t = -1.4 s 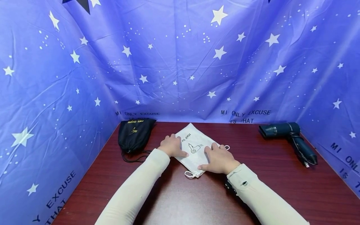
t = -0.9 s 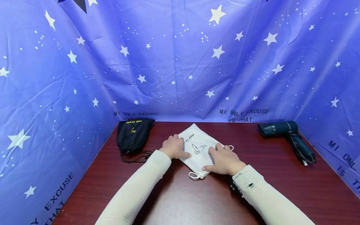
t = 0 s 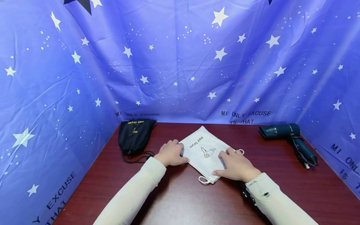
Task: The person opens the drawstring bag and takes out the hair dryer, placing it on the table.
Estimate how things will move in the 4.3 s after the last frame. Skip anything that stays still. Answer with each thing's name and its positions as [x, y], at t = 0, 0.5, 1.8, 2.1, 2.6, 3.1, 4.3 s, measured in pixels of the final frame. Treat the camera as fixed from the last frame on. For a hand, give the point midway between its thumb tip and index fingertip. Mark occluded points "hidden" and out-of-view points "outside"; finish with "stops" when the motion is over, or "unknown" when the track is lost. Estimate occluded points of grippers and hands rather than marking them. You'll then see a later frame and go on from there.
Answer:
white drawstring bag: [209, 153] [215, 153] [231, 154] [235, 154] [243, 154] [248, 155] [258, 156]
left hand: [190, 157] [189, 156] [180, 161] [181, 163] [184, 165] [185, 166] [169, 155]
right hand: [222, 167] [227, 167] [245, 169] [250, 170] [257, 170] [263, 170] [272, 169]

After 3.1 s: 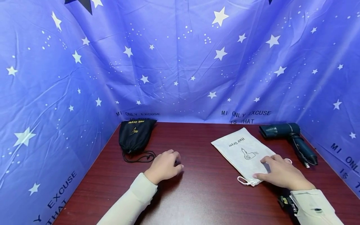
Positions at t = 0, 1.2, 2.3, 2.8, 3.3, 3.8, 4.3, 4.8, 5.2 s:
white drawstring bag: [249, 154] [258, 155] stops
left hand: [185, 165] [170, 154] [154, 146] [150, 144] [148, 143] [145, 139] [142, 138] stops
right hand: [263, 169] [272, 168] [248, 161] [239, 162] [232, 165] [226, 166] [220, 169] [212, 171] [210, 171]

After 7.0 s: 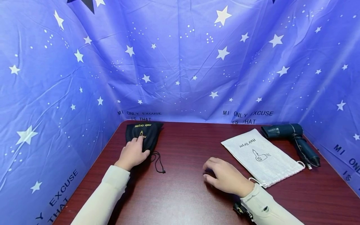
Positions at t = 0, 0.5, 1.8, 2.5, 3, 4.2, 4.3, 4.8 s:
black drawstring bag: [142, 139] [146, 141] [150, 144] [151, 145] [151, 145] [151, 145] [153, 146] [156, 148]
left hand: [150, 143] [153, 146] [157, 151] [151, 146] [148, 146] [152, 149] [152, 150] [157, 152]
right hand: [209, 174] [206, 173] [183, 165] [169, 155] [156, 153] [157, 157] unknown

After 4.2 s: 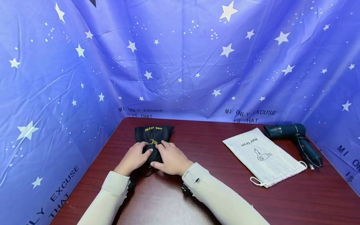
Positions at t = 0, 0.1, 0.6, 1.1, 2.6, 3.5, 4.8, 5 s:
black drawstring bag: [153, 143] [154, 144] [157, 146] [161, 148] [175, 151] [179, 152] stops
left hand: [153, 147] [154, 147] [159, 150] [163, 153] [178, 157] [182, 157] [184, 178] [183, 177]

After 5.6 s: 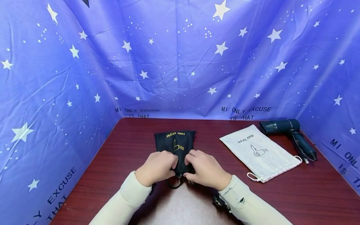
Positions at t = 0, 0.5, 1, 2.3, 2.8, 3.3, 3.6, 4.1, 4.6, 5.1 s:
black drawstring bag: [177, 151] [177, 150] [177, 150] [179, 143] stops
left hand: [177, 172] [178, 171] [180, 172] [183, 158] [183, 159] [182, 159] [180, 157] [180, 157] [182, 157] [184, 158]
right hand: [191, 171] [184, 174] [189, 171] [193, 154] [194, 155] [196, 156] [196, 156] [199, 156] [194, 158] [193, 156]

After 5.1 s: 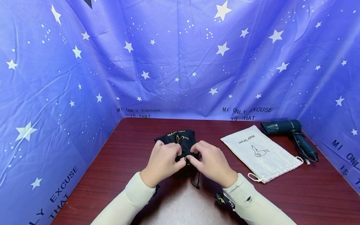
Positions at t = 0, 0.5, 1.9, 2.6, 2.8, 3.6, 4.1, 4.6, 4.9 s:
right hand: [194, 156] [196, 154] [198, 154] [199, 154] [199, 153] [200, 153] [201, 152] stops

